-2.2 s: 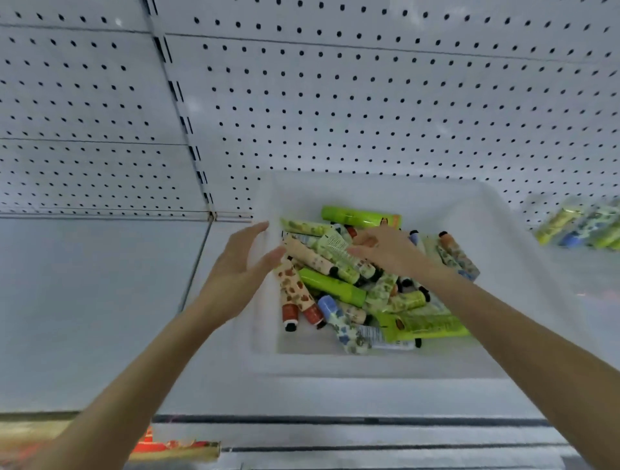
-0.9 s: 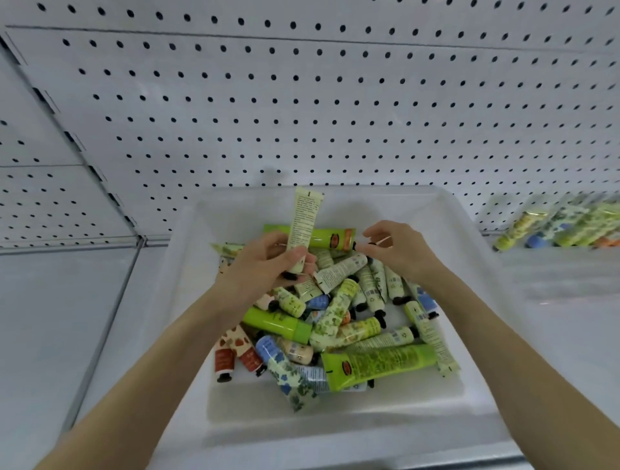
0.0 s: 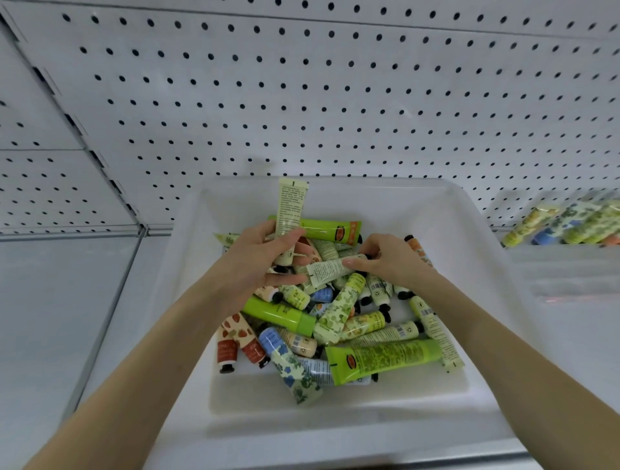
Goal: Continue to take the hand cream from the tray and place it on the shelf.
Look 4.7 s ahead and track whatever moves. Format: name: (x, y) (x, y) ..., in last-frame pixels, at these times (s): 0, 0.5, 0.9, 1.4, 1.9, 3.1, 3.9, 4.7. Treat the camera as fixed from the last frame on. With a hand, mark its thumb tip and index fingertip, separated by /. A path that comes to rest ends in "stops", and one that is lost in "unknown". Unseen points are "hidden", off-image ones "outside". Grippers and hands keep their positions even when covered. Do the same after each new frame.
pale green floral hand cream tube: (289, 221) (285, 222) (301, 230) (313, 245) (296, 240) (307, 240) (308, 241) (295, 230)
blue floral hand cream tube: (334, 269) (330, 269) (326, 264) (333, 261) (319, 261) (337, 239) (330, 285) (316, 269)
green floral hand cream tube: (340, 307) (340, 307) (340, 307) (340, 307) (340, 307) (331, 265) (317, 259) (308, 244)
left hand: (301, 230)/(308, 228) (297, 222)/(308, 227) (310, 233)/(322, 248) (323, 253)/(336, 247) (320, 263)/(330, 251) (334, 244)/(339, 250) (338, 266)/(342, 251) (324, 247)/(325, 238)
right hand: (341, 259)/(360, 257) (341, 257)/(354, 261) (341, 252)/(335, 245) (346, 236)/(335, 233) (346, 249)/(341, 243) (359, 253)/(358, 235) (405, 254)/(414, 241) (365, 253)/(387, 252)

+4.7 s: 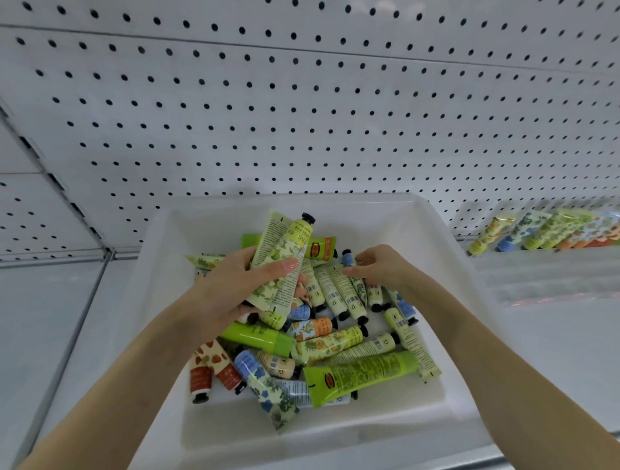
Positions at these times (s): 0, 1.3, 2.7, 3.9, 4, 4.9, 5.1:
pale green floral hand cream tube: (268, 248) (280, 244) (209, 260) hidden hidden (586, 325) (553, 310)
blue floral hand cream tube: (288, 289) (310, 280) hidden hidden hidden hidden hidden
green floral hand cream tube: (283, 262) (291, 262) (215, 277) (301, 266) (416, 282) outside (588, 320)
blue floral hand cream tube: (356, 276) (335, 261) (254, 262) (336, 235) (437, 241) outside (590, 307)
green floral hand cream tube: (374, 290) hidden (364, 279) (433, 283) (500, 286) outside outside
left hand: (296, 265)/(299, 256) (312, 260)/(316, 250) (256, 293)/(259, 270) (334, 268)/(332, 242) (433, 283)/(413, 246) outside/(605, 325) (593, 327)/(572, 310)
right hand: (340, 268)/(362, 265) (329, 248)/(324, 237) (338, 289)/(357, 289) (431, 272)/(399, 268) (498, 278)/(453, 268) outside outside

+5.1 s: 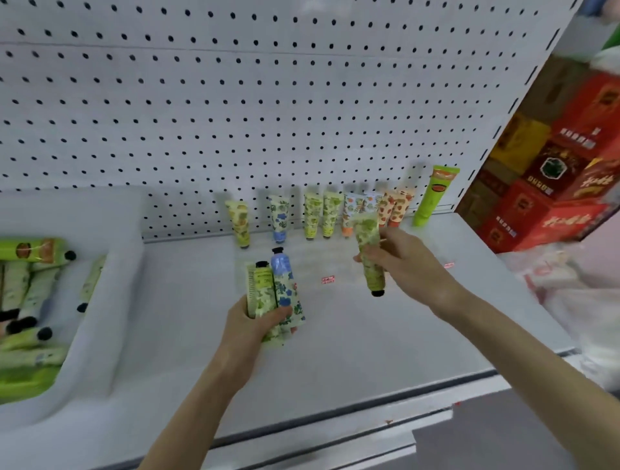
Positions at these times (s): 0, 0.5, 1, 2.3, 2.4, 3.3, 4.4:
pale green floral hand cream tube: (252, 296) (267, 286) (265, 283) (260, 288) (248, 291) (219, 282) (218, 280)
blue floral hand cream tube: hidden hidden hidden hidden (277, 292) (248, 283) (248, 282)
green floral hand cream tube: (265, 302) (280, 296) (279, 297) (273, 297) (262, 299) (235, 292) (234, 291)
blue floral hand cream tube: (287, 289) (301, 283) (299, 282) (294, 283) (303, 270) (300, 211) (296, 217)
green floral hand cream tube: (370, 254) (340, 220) (335, 225) stops
left hand: (290, 310)/(284, 294) (301, 308)/(294, 284) (300, 309)/(292, 284) (297, 309)/(290, 284) (284, 308)/(280, 287) (254, 297)/(246, 281) (253, 296)/(246, 280)
right hand: (364, 242)/(362, 244) (337, 217)/(353, 217) (334, 224)/(344, 218) (294, 281)/(292, 287) (301, 268)/(300, 277) (304, 200)/(306, 196) (294, 205)/(298, 193)

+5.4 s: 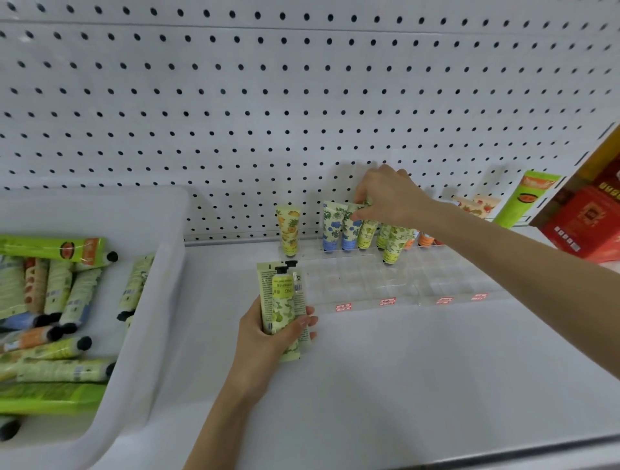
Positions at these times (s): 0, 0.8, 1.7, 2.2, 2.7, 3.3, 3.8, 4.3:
pale green floral hand cream tube: (265, 298) (320, 303) (345, 309) (292, 317) (290, 316) (293, 313) (295, 314) (317, 292)
blue floral hand cream tube: (299, 305) (358, 313) (450, 301) (373, 237) (337, 237) stops
green floral hand cream tube: (284, 312) (335, 321) (370, 312) (318, 317) (317, 316) (320, 315) (327, 311) (385, 296)
left hand: (312, 321)/(297, 298) (360, 329)/(365, 303) (370, 305)/(370, 296) (318, 315)/(313, 300) (318, 317)/(315, 300) (322, 317)/(320, 301) (329, 313)/(327, 297) (347, 291)/(343, 275)
right hand: (348, 213)/(358, 199) (361, 300)/(347, 309) (438, 304)/(423, 293) (373, 224)/(381, 215) (342, 230)/(351, 223) (335, 237)/(338, 217) (361, 316)/(363, 315) (405, 308)/(406, 308)

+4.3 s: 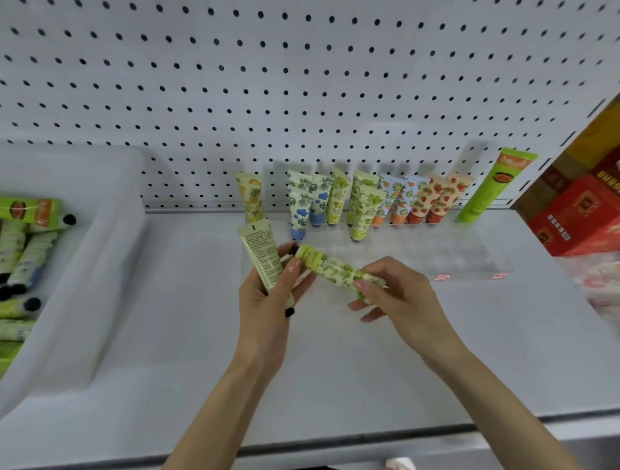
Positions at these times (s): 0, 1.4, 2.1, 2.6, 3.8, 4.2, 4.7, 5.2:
pale green floral hand cream tube: (266, 264) (277, 285) (278, 284) (297, 277) (369, 229) stops
green floral hand cream tube: (337, 271) (344, 212) stops
left hand: (296, 264)/(297, 248) (262, 271)/(298, 281) (265, 266)/(298, 278) (305, 289)/(304, 274) (272, 280)/(240, 246) (264, 275)/(238, 243) (255, 259)/(236, 231) (255, 259)/(236, 231)
right hand: (357, 284)/(357, 283) (338, 194)/(346, 182) (338, 191)/(347, 180) (301, 254)/(304, 257) (378, 212)/(388, 215) (372, 221)/(378, 216) stops

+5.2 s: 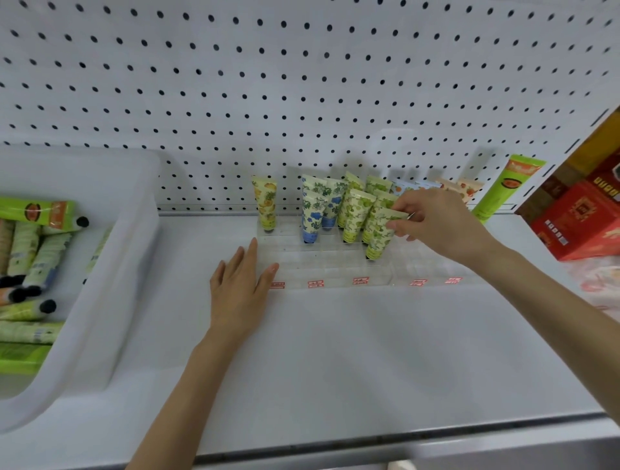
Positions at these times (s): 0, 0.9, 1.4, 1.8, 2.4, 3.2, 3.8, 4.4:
large lime green tube with orange end: (29, 211) (29, 211) (29, 211) (29, 211) (29, 211) outside outside outside
left hand: (269, 261)/(249, 233) (272, 269)/(243, 238) (100, 386)/(71, 258) unknown
right hand: (386, 224)/(392, 218) (406, 220)/(418, 213) (291, 338)/(297, 224) outside outside/(16, 217) outside outside (66, 213)/(141, 219)

